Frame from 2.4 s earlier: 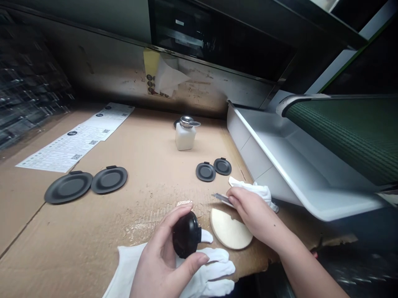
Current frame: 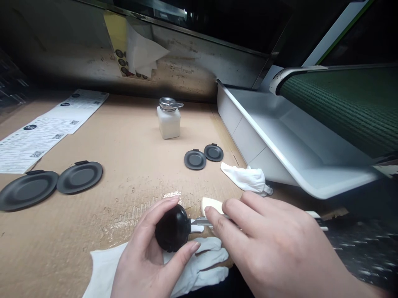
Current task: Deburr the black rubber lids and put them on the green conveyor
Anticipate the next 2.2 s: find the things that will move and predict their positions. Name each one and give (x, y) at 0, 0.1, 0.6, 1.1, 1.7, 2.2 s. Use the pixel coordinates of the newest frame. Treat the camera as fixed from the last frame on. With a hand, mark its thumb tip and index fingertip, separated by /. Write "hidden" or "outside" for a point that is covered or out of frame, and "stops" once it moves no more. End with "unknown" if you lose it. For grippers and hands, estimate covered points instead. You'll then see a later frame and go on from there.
right hand: (232, 224)/(216, 216) (231, 228)/(215, 217) (226, 228)/(213, 218) (231, 229)/(216, 219) (223, 229)/(213, 218) (229, 230)/(215, 219)

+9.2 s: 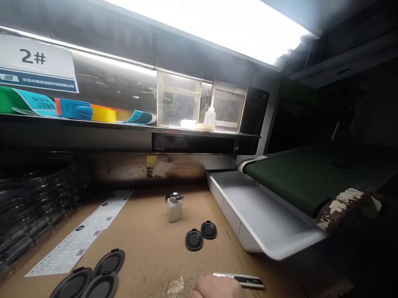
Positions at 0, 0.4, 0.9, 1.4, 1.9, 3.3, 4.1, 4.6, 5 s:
metal utility knife: (238, 280) (238, 280) (226, 282) (220, 273) outside outside (227, 274) stops
cream round sponge pad: hidden outside outside outside outside outside outside (223, 277) (193, 291)

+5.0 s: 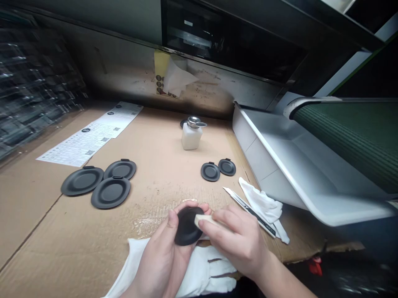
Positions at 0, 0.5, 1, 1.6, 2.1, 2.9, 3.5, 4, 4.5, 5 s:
small black rubber lid: (188, 226) (190, 226) (188, 225) (188, 226) (181, 234) (190, 231) (190, 231) (192, 231) stops
cream round sponge pad: (207, 221) (203, 224) (209, 233) (202, 244) (182, 215) (211, 219) (191, 254) (234, 210) (221, 232) (207, 238)
left hand: (175, 208)/(194, 204) (176, 207)/(195, 204) (174, 208)/(192, 204) (175, 208)/(192, 205) (168, 208)/(192, 206) (170, 208)/(193, 203) (168, 210)/(199, 210) (173, 208)/(199, 203) (167, 213)/(198, 207) (172, 211)/(199, 209)
right hand: (209, 231)/(198, 222) (208, 234)/(196, 228) (225, 238)/(212, 233) (212, 251)/(198, 245) (188, 228)/(180, 214) (200, 211)/(196, 197) (200, 253)/(189, 243) (237, 216)/(231, 205) (227, 237)/(220, 226) (209, 246)/(200, 233)

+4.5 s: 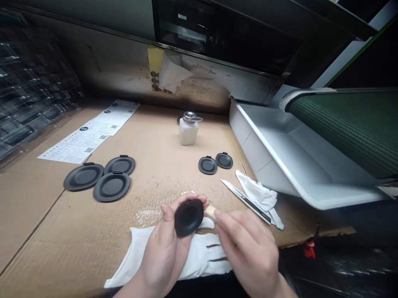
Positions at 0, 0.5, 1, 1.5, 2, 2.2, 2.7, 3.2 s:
small black rubber lid: (188, 217) (189, 216) (185, 215) (187, 215) (183, 212) (184, 212) (180, 217) (177, 217)
metal utility knife: (247, 201) (247, 201) (247, 201) (235, 193) (188, 209) (186, 208) (225, 193) (228, 199)
cream round sponge pad: (211, 213) (199, 219) (219, 208) (230, 224) stops
left hand: (165, 203)/(194, 196) (169, 201)/(195, 198) (166, 198)/(189, 194) (168, 200)/(187, 190) (168, 203)/(176, 193) (168, 202)/(177, 192) (159, 201)/(180, 199) (159, 202)/(183, 201)
right hand: (221, 223)/(214, 212) (205, 231)/(196, 220) (224, 213)/(217, 206) (234, 192)/(234, 192) (198, 218)/(190, 202) (195, 217)/(187, 201) (229, 197)/(225, 190) (226, 196)/(221, 191)

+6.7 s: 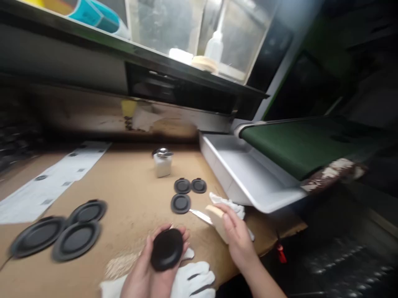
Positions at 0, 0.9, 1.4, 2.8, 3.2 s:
cream round sponge pad: (218, 222) (180, 254) (182, 249) (157, 272) (183, 237)
right hand: (223, 220)/(213, 210) (196, 255)/(184, 247) (190, 250)/(177, 245) (171, 271)/(160, 273) (186, 241)/(178, 234)

